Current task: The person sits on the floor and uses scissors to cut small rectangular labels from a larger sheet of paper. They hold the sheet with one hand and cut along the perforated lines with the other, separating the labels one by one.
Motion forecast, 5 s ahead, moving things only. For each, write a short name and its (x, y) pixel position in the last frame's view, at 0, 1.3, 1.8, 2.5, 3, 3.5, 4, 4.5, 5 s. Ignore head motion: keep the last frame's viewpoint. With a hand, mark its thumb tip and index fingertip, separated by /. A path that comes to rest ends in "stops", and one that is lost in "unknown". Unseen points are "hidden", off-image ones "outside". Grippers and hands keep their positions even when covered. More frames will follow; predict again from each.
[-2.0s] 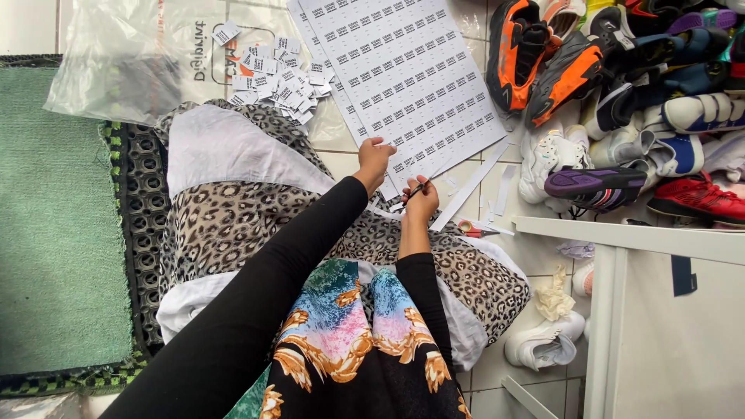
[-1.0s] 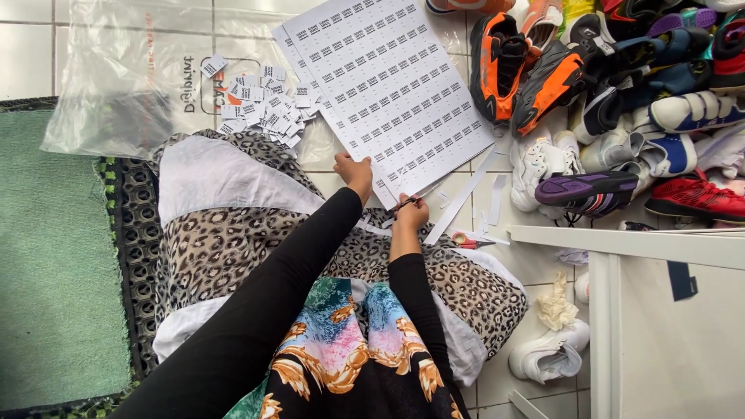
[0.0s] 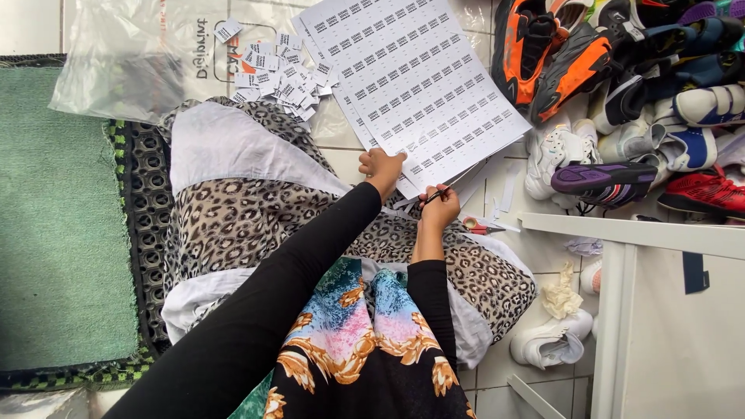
large white printed label sheet: (410, 84) (410, 84) (405, 84) (419, 88) (497, 79) (372, 82) (376, 95) (376, 102) (375, 103)
black-handled scissors: (445, 191) (462, 198) (464, 198) (506, 193) (542, 218) (456, 201) (406, 234) (404, 205) (406, 201)
left hand: (404, 157)/(383, 155) (419, 152)/(405, 147) (410, 155)/(397, 151) (405, 125)/(401, 128) (431, 111)/(428, 104) (388, 144)/(382, 140) (399, 168)/(393, 164) (402, 178)/(395, 174) (404, 182)/(395, 180)
right hand: (428, 187)/(437, 187) (447, 188)/(456, 193) (448, 191)/(458, 194) (482, 184)/(494, 185) (513, 207)/(530, 206) (438, 197)/(447, 195) (391, 221)/(399, 229) (395, 203)/(393, 212) (400, 200)/(394, 204)

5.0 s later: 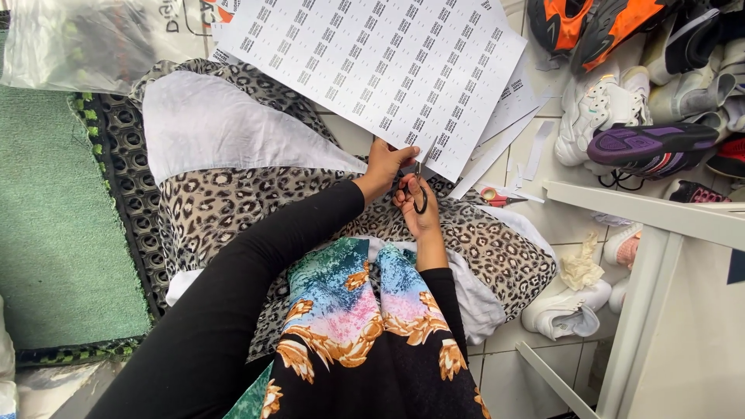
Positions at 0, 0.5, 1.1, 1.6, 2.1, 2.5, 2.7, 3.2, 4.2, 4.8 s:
left hand: (416, 151)/(406, 147) (420, 151)/(410, 151) (420, 152)/(411, 153) (421, 152)/(413, 154) (423, 151)/(414, 154) (423, 152)/(414, 153) (423, 151)/(414, 153) (422, 152)/(413, 155) (423, 158)/(414, 162) (425, 158)/(416, 165)

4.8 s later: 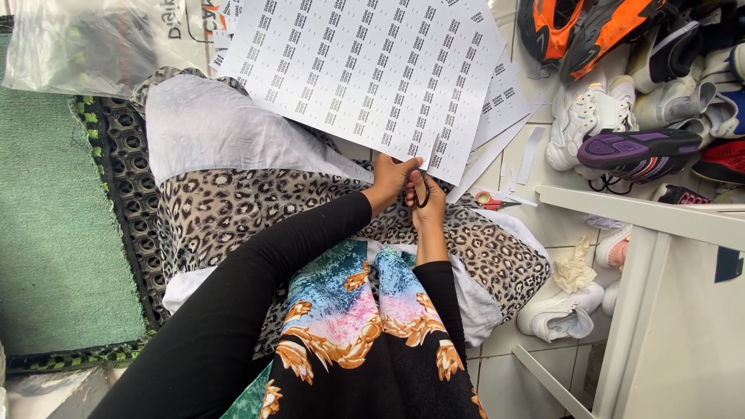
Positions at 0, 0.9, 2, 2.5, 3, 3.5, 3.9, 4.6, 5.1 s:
black-handled scissors: (424, 173) (426, 172) (437, 174) (450, 191) (441, 171) (445, 162) stops
left hand: (421, 162)/(412, 169) (420, 161)/(413, 165) (422, 162)/(416, 158) (417, 155)/(410, 154) (416, 152)/(411, 155) (418, 156)/(416, 162) (420, 162)/(417, 168) stops
right hand: (414, 169)/(410, 179) (416, 168)/(408, 181) (427, 168)/(423, 188) (441, 188)/(435, 201) (436, 164)/(427, 180) (437, 156)/(431, 172) (438, 151)/(433, 166) stops

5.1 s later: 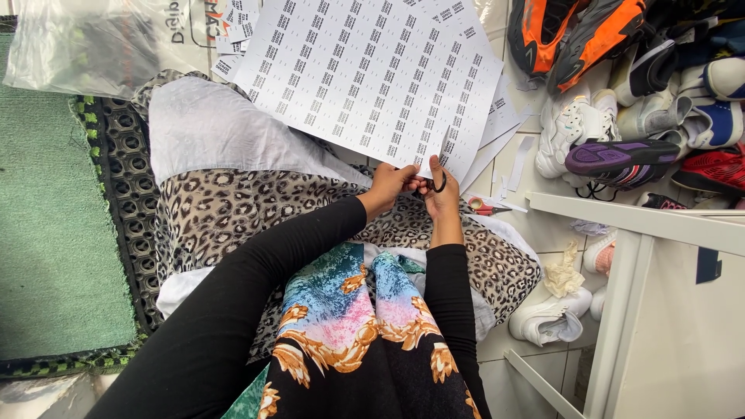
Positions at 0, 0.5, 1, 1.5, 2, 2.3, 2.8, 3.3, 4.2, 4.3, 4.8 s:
large white printed label sheet: (374, 68) (375, 68) (375, 69) (377, 69) (377, 69) (379, 72) (380, 72) (382, 72) (385, 76) stops
black-handled scissors: (441, 163) (442, 162) (441, 161) (443, 159) (444, 157) (450, 153) (450, 154) (452, 153) (458, 150) (458, 150) (463, 146)
left hand: (419, 168)/(418, 175) (420, 170)/(419, 176) (420, 172)/(418, 178) (421, 174)/(419, 178) (422, 175)/(420, 180) (423, 179)/(420, 182) (422, 181)/(420, 184) (424, 181)/(420, 184) (423, 187)/(421, 189) stops
right hand: (434, 154)/(428, 172) (435, 153)/(429, 172) (436, 152)/(430, 171) (435, 151)/(430, 169) (438, 149)/(433, 165) (444, 151)/(438, 166) (443, 150)/(438, 166) (441, 147)/(438, 164) (449, 141)/(443, 158) (447, 141)/(443, 159) (454, 139)/(448, 154)

